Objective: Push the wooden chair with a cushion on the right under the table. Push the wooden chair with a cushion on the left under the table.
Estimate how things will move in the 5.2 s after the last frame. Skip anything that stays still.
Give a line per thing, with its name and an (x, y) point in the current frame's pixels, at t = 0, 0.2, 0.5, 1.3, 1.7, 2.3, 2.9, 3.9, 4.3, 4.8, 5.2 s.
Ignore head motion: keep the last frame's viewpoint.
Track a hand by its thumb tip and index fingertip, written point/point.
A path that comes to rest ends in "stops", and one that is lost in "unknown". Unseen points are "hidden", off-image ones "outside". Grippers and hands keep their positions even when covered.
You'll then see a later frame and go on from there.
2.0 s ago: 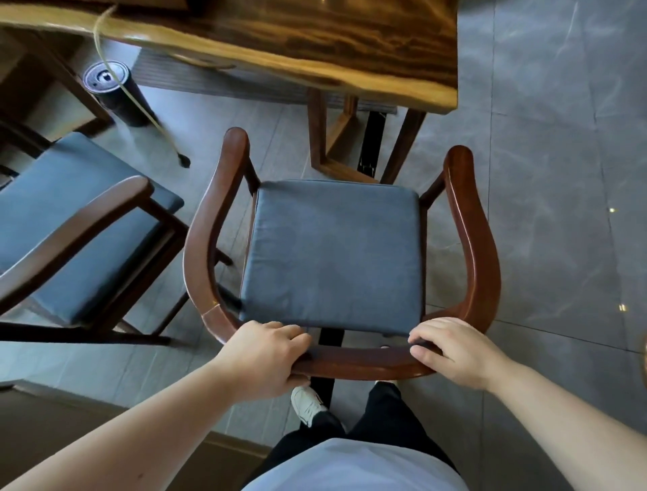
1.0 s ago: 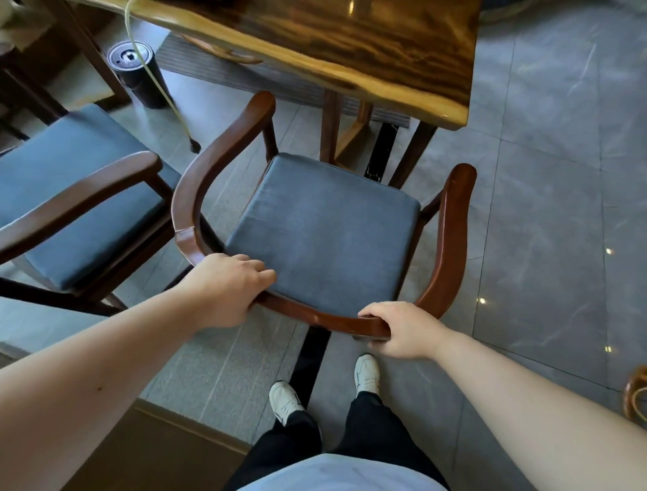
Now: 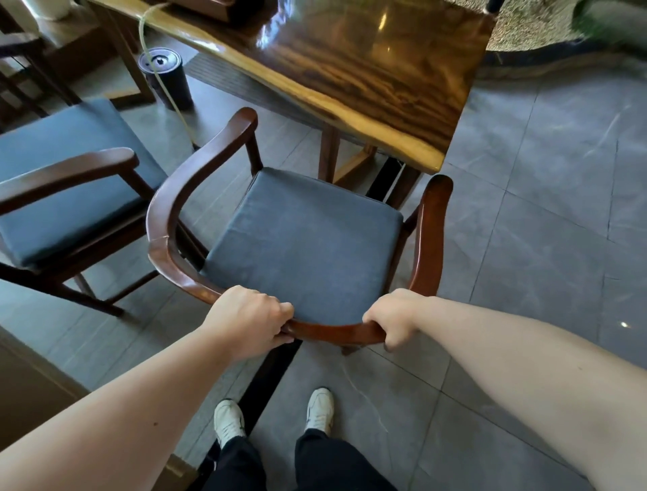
wooden armchair with blue cushion: (303, 246) (306, 245) (312, 247) (305, 222) (308, 224) (308, 225) (156, 160) stops
left hand: (294, 333)/(278, 316) (306, 332)/(289, 316) (255, 326)/(255, 305) (218, 257)/(218, 243) (228, 265)/(229, 250) (213, 265)/(222, 241) (53, 280)/(31, 211) outside outside outside outside
right hand: (387, 344)/(381, 334) (394, 344)/(388, 334) (373, 345)/(361, 322) (296, 303)/(291, 283) (307, 306)/(306, 291) (287, 310)/(289, 279) (161, 262)/(118, 188) outside outside outside outside

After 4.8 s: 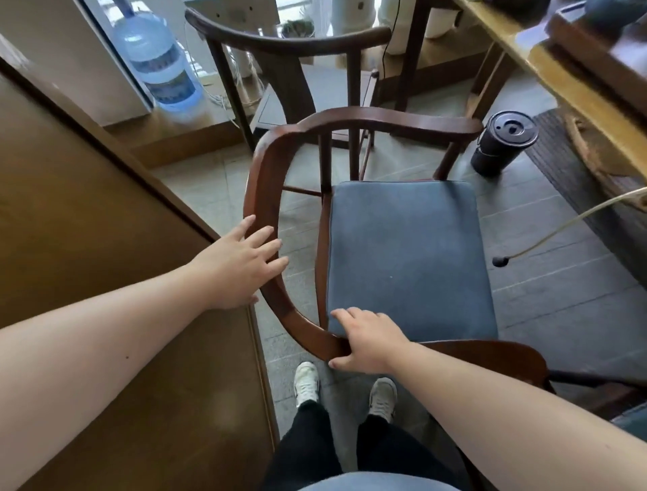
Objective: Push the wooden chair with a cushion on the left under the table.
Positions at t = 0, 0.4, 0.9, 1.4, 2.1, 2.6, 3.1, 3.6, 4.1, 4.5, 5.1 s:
wooden armchair with blue cushion: (406, 261) (407, 258) (419, 267) (444, 271) (437, 262) (447, 250) (458, 247) (474, 252) (476, 259) (483, 260) (494, 269)
left hand: (263, 297)/(291, 252) (262, 262)/(275, 259) (308, 303)/(312, 302) (376, 349)/(382, 342) (331, 281)/(330, 261) (335, 239)/(345, 221) (351, 236)/(362, 217) (385, 258)/(388, 236) (386, 260)/(389, 237) (398, 274)/(397, 248) (414, 281)/(413, 255)
right hand: (328, 362)/(332, 311) (311, 358)/(327, 335) (376, 398)/(377, 374) (463, 430)/(457, 398) (361, 356)/(373, 338) (360, 304)/(376, 294) (383, 300)/(399, 287) (426, 328)/(441, 315) (424, 333)/(436, 322) (442, 347)/(453, 332) (456, 360)/(466, 346)

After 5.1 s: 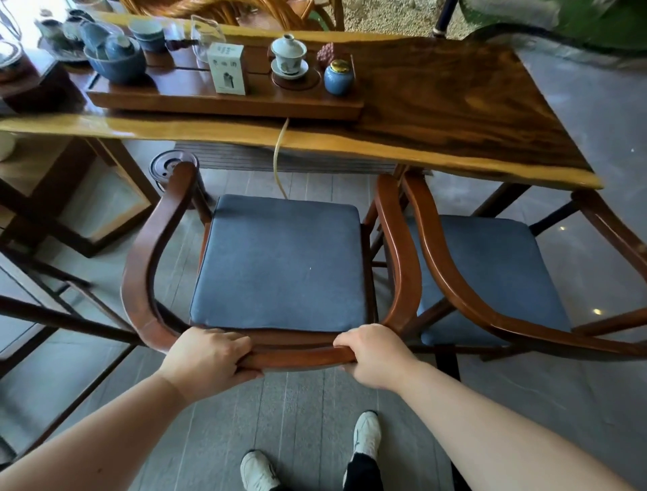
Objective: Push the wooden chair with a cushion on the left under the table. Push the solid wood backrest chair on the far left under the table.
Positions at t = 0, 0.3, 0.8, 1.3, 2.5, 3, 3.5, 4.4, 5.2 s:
wooden armchair with blue cushion: (283, 263) (291, 263) (291, 268) (286, 248) stops
solid wood backrest chair: (25, 309) (25, 309) (25, 309) (25, 309) (25, 309) (25, 309) (25, 309) outside outside
left hand: (258, 372)/(233, 357) (273, 366)/(250, 351) (269, 378)/(250, 355) (238, 346)/(223, 291) outside outside outside outside outside
right hand: (341, 362)/(333, 344) (352, 357)/(344, 335) (353, 359)/(343, 337) (303, 352)/(301, 279) outside outside outside outside outside

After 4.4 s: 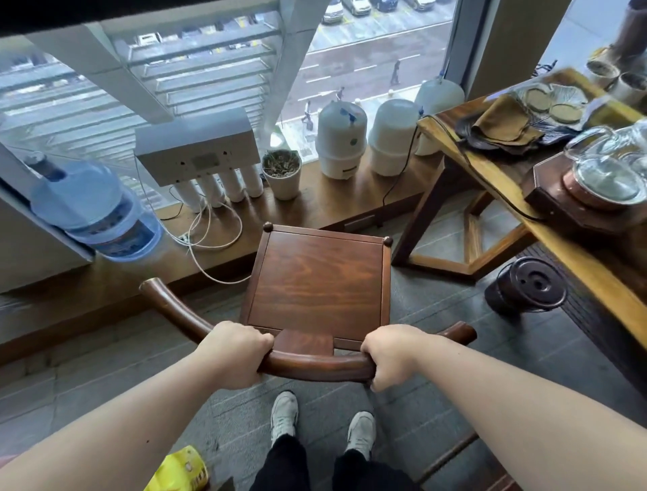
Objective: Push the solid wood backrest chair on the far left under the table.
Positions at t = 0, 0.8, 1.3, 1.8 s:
solid wood backrest chair: (318, 285) (349, 290) (400, 309) (438, 332)
left hand: (262, 365)/(262, 348) (276, 353)/(281, 341) (346, 347)/(349, 336) (393, 341)/(396, 336)
right hand: (374, 384)/(378, 371) (385, 405)/(388, 393) (442, 442)/(447, 432) (473, 470)/(484, 465)

